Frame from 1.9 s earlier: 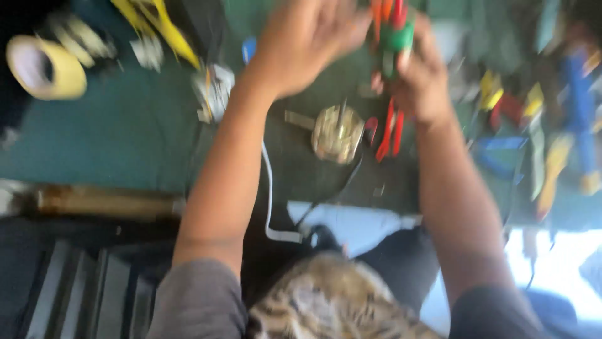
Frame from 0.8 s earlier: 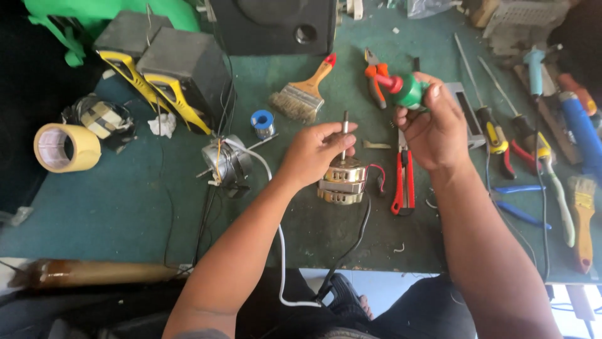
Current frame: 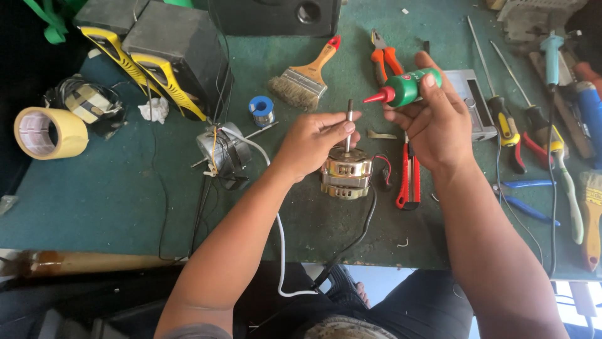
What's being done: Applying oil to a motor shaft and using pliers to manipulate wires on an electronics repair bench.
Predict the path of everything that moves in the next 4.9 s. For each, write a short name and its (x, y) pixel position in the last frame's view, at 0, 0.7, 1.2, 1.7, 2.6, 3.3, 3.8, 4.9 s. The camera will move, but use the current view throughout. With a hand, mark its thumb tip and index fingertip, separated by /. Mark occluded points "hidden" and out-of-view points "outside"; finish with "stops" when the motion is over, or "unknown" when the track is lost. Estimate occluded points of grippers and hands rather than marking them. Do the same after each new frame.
green oil bottle with red nozzle: (408, 88) (418, 85) (421, 84) (422, 83) (420, 88) (411, 83) (383, 95) (379, 108)
left hand: (351, 125)/(359, 114) (355, 131)/(361, 117) (355, 130)/(361, 117) (355, 132)/(361, 118) (355, 130)/(360, 123) (356, 126)/(360, 121) (353, 125)/(359, 110) (350, 123)/(349, 95)
right hand: (427, 78)/(418, 57) (426, 80)/(437, 63) (430, 79)/(443, 60) (430, 80)/(448, 58) (422, 87)/(445, 61) (429, 78)/(423, 89) (378, 106)/(388, 86) (344, 192)/(345, 139)

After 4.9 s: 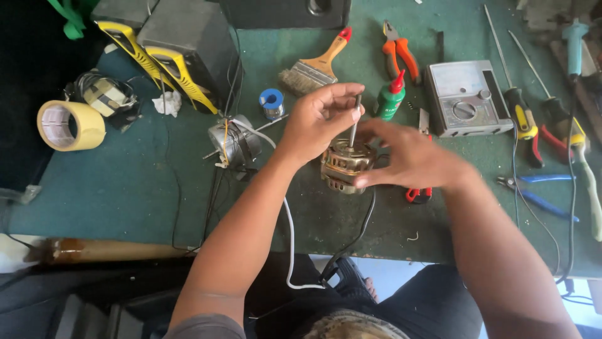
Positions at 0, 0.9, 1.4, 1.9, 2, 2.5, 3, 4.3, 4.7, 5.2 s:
left hand: (360, 115)/(360, 86) (358, 123)/(353, 85) (359, 124)/(356, 83) (353, 155)/(359, 107) (353, 151)/(361, 104) (358, 160)/(365, 112) (358, 126)/(357, 94) (356, 115)/(356, 78) (363, 128)/(351, 88) (362, 157)/(363, 110)
right hand: (354, 184)/(355, 131) (353, 193)/(356, 145) (353, 191)/(355, 144) (354, 194)/(353, 143) (355, 196)/(354, 144) (358, 196)/(354, 144) (364, 194)/(354, 144) stops

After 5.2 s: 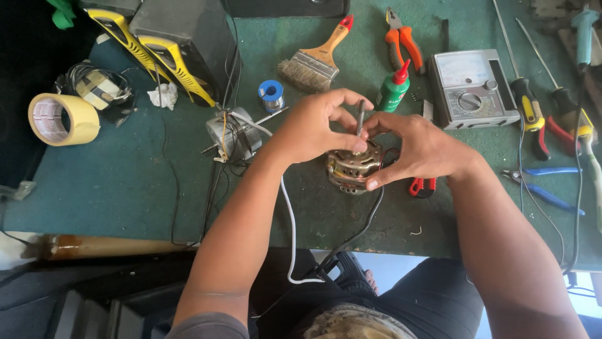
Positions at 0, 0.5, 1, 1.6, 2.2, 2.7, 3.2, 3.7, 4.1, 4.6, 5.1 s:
green oil bottle with red nozzle: (394, 90) (394, 90) (394, 90) (394, 90) (402, 84) (400, 93) (398, 95) (396, 98) stops
brass-colored electric motor with shaft: (355, 166) (355, 163) (355, 165) (354, 164) (352, 160) (345, 160) stops
left hand: (366, 151)/(367, 102) (362, 112)/(367, 81) (368, 126)/(360, 84) (368, 117)/(367, 107) (364, 103)/(371, 96) (350, 90)/(367, 87) (355, 93)/(361, 91) stops
right hand: (367, 192)/(360, 137) (366, 189)/(360, 136) (366, 193)/(360, 136) (385, 174)/(374, 120) (389, 102)/(408, 73) (394, 109)/(409, 77) (396, 106)/(395, 81) (400, 109)/(392, 85) (401, 109)/(391, 86) stops

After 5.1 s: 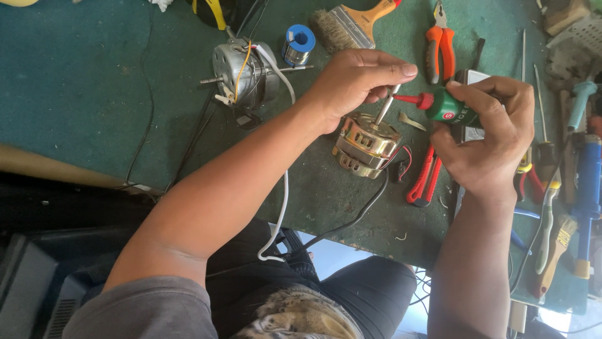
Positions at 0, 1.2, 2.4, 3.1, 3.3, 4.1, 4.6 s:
green oil bottle with red nozzle: (450, 105) (452, 109) (467, 102) (430, 82) (423, 82) (419, 92) (419, 92)
brass-colored electric motor with shaft: (367, 146) (367, 146) (367, 145) (367, 146) (367, 146) (372, 155) (377, 158)
left hand: (412, 74)/(413, 76) (413, 73)/(412, 79) (409, 71)/(421, 76) (409, 69)/(419, 77) (408, 70)/(419, 76) (418, 94)/(425, 99) (420, 105)/(427, 112)
right hand: (448, 119)/(455, 86) (449, 125)/(457, 90) (453, 120)/(481, 78) (417, 93)/(452, 71) (409, 94)/(442, 70) (455, 103)/(475, 69) (468, 99)/(480, 73)

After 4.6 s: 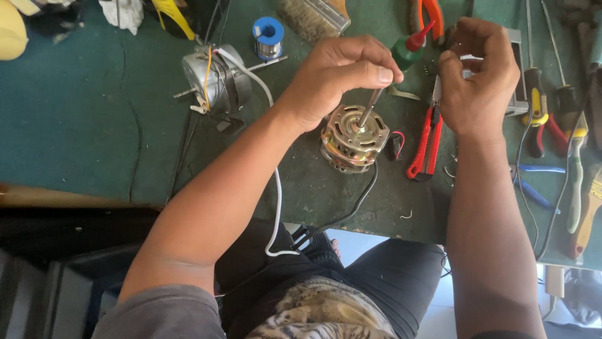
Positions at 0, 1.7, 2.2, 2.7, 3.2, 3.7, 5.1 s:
green oil bottle with red nozzle: (405, 53) (405, 53) (405, 53) (405, 53) (409, 51) (428, 68) (421, 86)
brass-colored electric motor with shaft: (355, 138) (392, 149) (393, 148) (394, 146) (382, 146) (363, 134) (355, 132)
left hand: (388, 75)/(397, 81) (389, 126)/(390, 93) (386, 125)/(385, 90) (387, 119)/(387, 91) (392, 105)/(383, 94) (388, 52)/(381, 61) (384, 41)/(380, 53)

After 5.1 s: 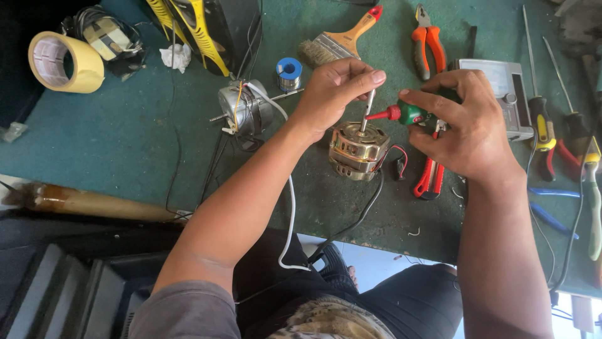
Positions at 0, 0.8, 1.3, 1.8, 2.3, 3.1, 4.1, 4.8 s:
right hand: (419, 116)/(405, 94) (419, 125)/(408, 97) (420, 124)/(409, 98) (421, 125)/(409, 100) (420, 126)/(411, 99) (421, 127)/(409, 103) stops

